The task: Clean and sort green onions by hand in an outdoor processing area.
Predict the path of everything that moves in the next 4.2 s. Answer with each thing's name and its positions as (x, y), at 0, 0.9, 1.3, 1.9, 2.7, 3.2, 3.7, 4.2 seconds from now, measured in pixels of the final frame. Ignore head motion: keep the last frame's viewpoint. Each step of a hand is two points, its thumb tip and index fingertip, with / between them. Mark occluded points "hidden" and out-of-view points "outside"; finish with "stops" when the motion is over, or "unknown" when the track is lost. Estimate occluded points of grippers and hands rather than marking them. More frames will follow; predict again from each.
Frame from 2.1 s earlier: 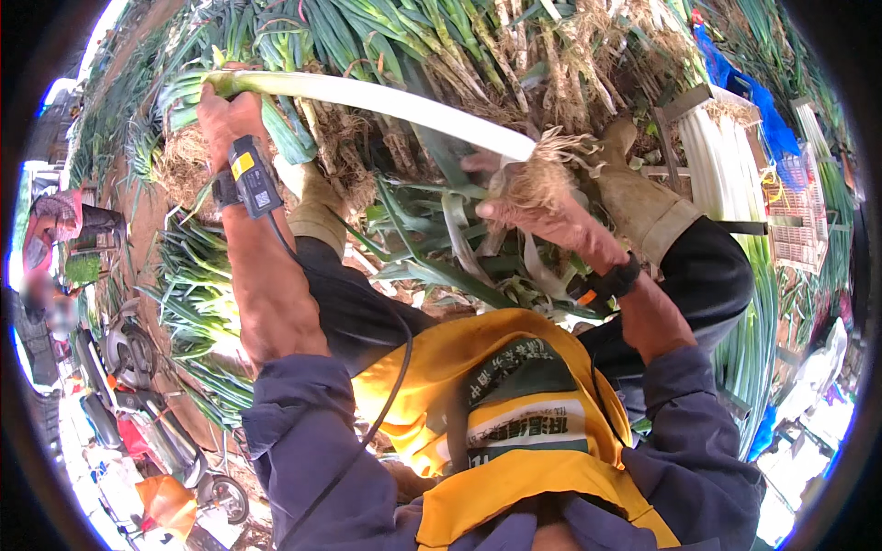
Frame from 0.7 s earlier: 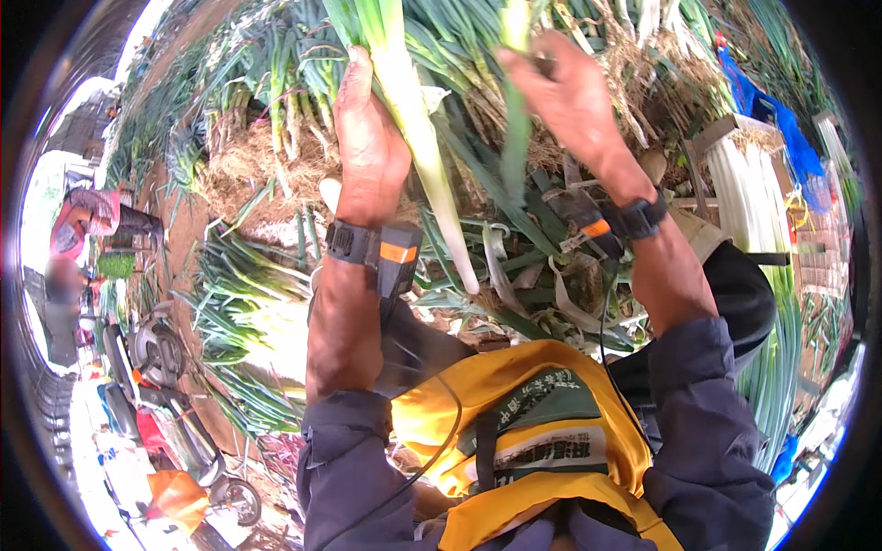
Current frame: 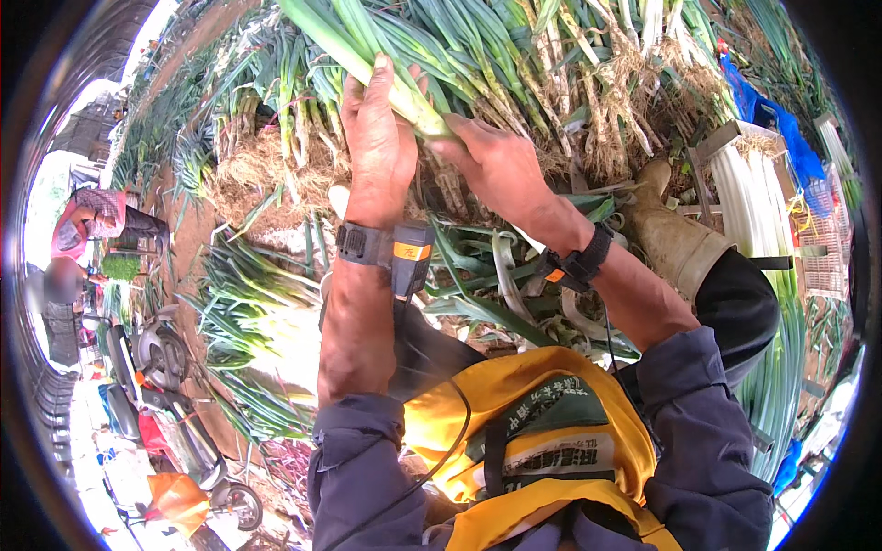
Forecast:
long green onion with white stalk: (427, 117) (423, 108) (438, 140) (461, 158) (430, 146) (426, 135) (395, 134) (446, 136)
left hand: (382, 61)/(382, 56) (390, 67)/(378, 52) (348, 79)/(367, 66) (387, 70)/(410, 62) (333, 70)/(354, 65) (317, 58)/(343, 49) (292, 68)/(316, 52) (380, 56)/(400, 41)
right hand: (436, 147)/(452, 134) (426, 113)/(437, 95) (450, 96)/(458, 108) (434, 96)/(452, 100) (520, 209)/(528, 178) (535, 185)/(534, 194) (579, 275)/(584, 270) (418, 91)/(422, 87)

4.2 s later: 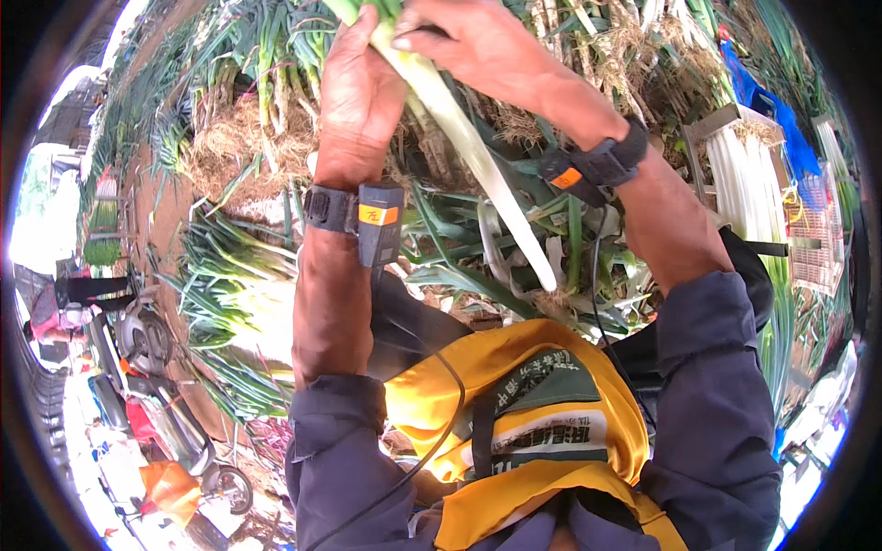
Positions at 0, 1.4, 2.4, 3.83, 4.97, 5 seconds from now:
long green onion with white stalk: (434, 94) (395, 68) (402, 85) (377, 90) (400, 78) (397, 79)
left hand: (365, 9)/outside (338, 8)/(343, 6) (307, 19)/outside (265, 21)/(264, 8) (312, 14)/(335, 4) (302, 16)/(331, 4)
right hand: (405, 44)/(409, 41) (477, 134)/(478, 125) (426, 107)/(428, 87) (539, 277)/(546, 268) (443, 78)/(450, 80) (448, 80)/(454, 84)

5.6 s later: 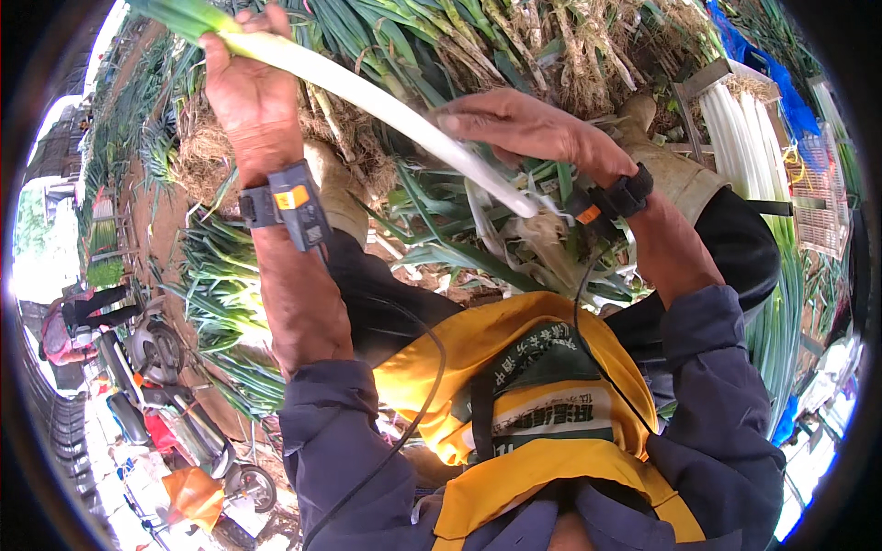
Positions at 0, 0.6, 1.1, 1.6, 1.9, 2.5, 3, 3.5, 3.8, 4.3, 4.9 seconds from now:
long green onion with white stalk: (345, 85) (348, 98) (352, 67) (306, 82) (319, 73) (315, 66) (302, 78) (354, 57) (348, 60) (318, 91) (351, 72)
left hand: (200, 43)/(230, 21) (196, 83)/(214, 63) (239, 89)/(248, 86) (216, 59)/(181, 76) (227, 43)/(197, 51) (241, 47)/(224, 50) (194, 57)/(209, 39) (262, 17)/(283, 1) (258, 26)/(285, 8) (191, 62)/(246, 3) (220, 36)/outside
right hand: (444, 129)/(440, 132) (576, 196)/(579, 202) (570, 95)/(509, 92) (638, 172)/(631, 150) (476, 117)/(477, 102) (460, 107)/(459, 88) (650, 82)/(646, 76) (394, 87)/(408, 83) (394, 81)/(404, 76) (451, 64)/(455, 79) (413, 115)/(414, 91)

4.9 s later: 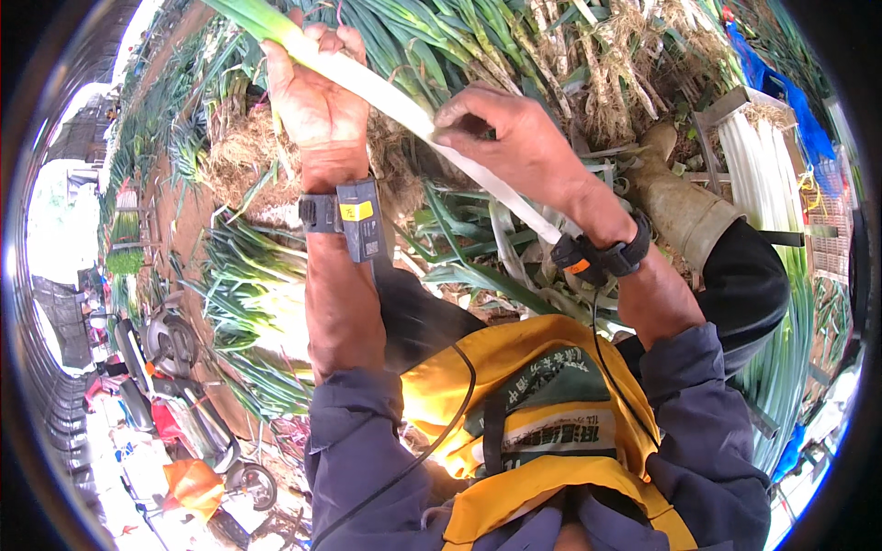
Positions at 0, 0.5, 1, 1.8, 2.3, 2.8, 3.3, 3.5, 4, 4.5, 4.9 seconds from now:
long green onion with white stalk: (386, 99) (386, 81) (492, 63) (404, 61) (425, 53) (391, 62) (476, 48) (490, 40) (496, 44) (515, 50) (531, 62)
long green onion leaf: hidden hidden hidden hidden hidden hidden hidden hidden (322, 101) (312, 119) (342, 65)
left hand: (261, 53)/(304, 13) (303, 44)/(319, 36) (375, 48)/(383, 46) (310, 48)/(300, 47) (277, 69)/(286, 68) (270, 81)/(281, 79) (399, 45)/(401, 40) (419, 40)/(417, 27) (443, 50)/(442, 45) (455, 63)/(460, 55) (409, 39)/(413, 25)
right hand: (443, 144)/(444, 120) (442, 126)/(452, 108) (467, 52)/(445, 55) (560, 271)/(566, 265) (555, 77)/(533, 82) (616, 200)/(615, 188) (544, 55)/(522, 49) (556, 42)/(535, 45) (571, 44)/(549, 54) (584, 52)/(564, 60) (575, 65)/(568, 68)

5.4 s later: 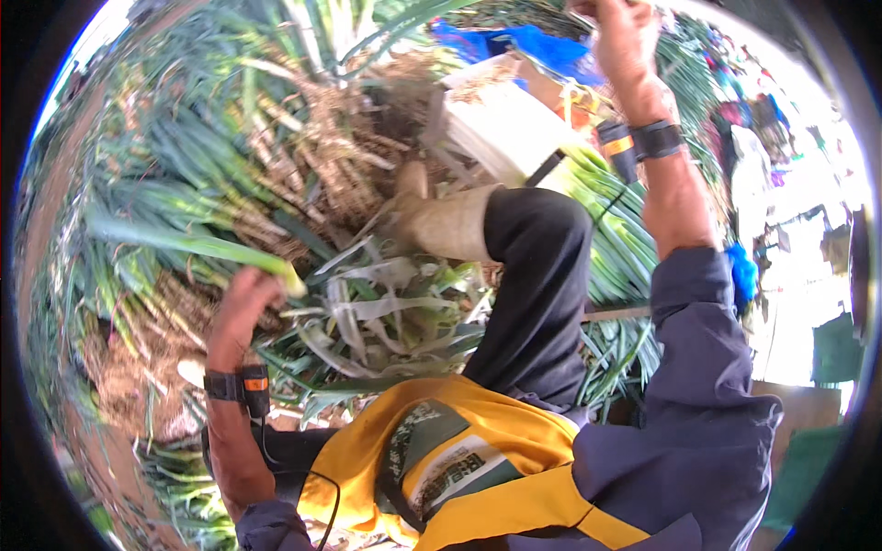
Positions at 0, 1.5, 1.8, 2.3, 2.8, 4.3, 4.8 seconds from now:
long green onion leaf: (200, 244) (374, 261) (374, 261) (374, 261) (374, 261) (374, 261) hidden
slender unpeeled green onion: hidden hidden hidden (257, 277) (228, 251) hidden hidden
thick green onion with muddy stalk: hidden (207, 295) (207, 295) (207, 295) (207, 295) (212, 287) (245, 298)
left hand: (281, 281)/(286, 272) (357, 340)/(358, 311) (359, 375)/(353, 339) (329, 394)/(324, 354) (311, 337)/(301, 306) (143, 362)/(157, 342) (167, 292)/(174, 284)
right hand: outside (538, 110)/(536, 97) (285, 200)/(290, 196) (287, 310)/(294, 295) (263, 256)/(279, 259) (265, 319)/(271, 311) (301, 281)/(298, 286)

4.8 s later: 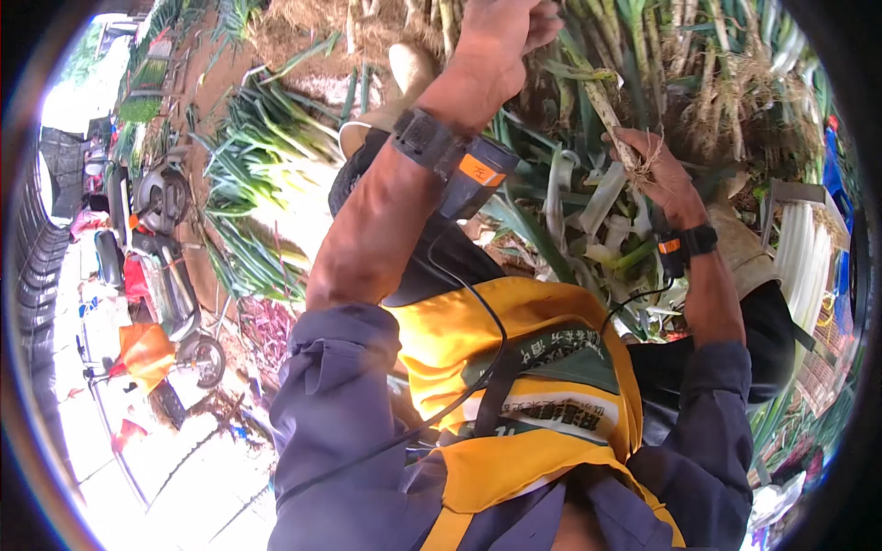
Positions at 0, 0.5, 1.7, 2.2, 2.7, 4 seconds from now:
thick green onion with muddy stalk: (593, 90) (658, 84) outside outside (519, 40) outside
left hand: outside outside (573, 7)/outside outside outside outside
right hand: (625, 136)/(609, 131) (681, 218)/(652, 189) (649, 83)/(655, 68) (628, 96)/(624, 98) (609, 247)/(617, 235) (685, 174)/(689, 146)

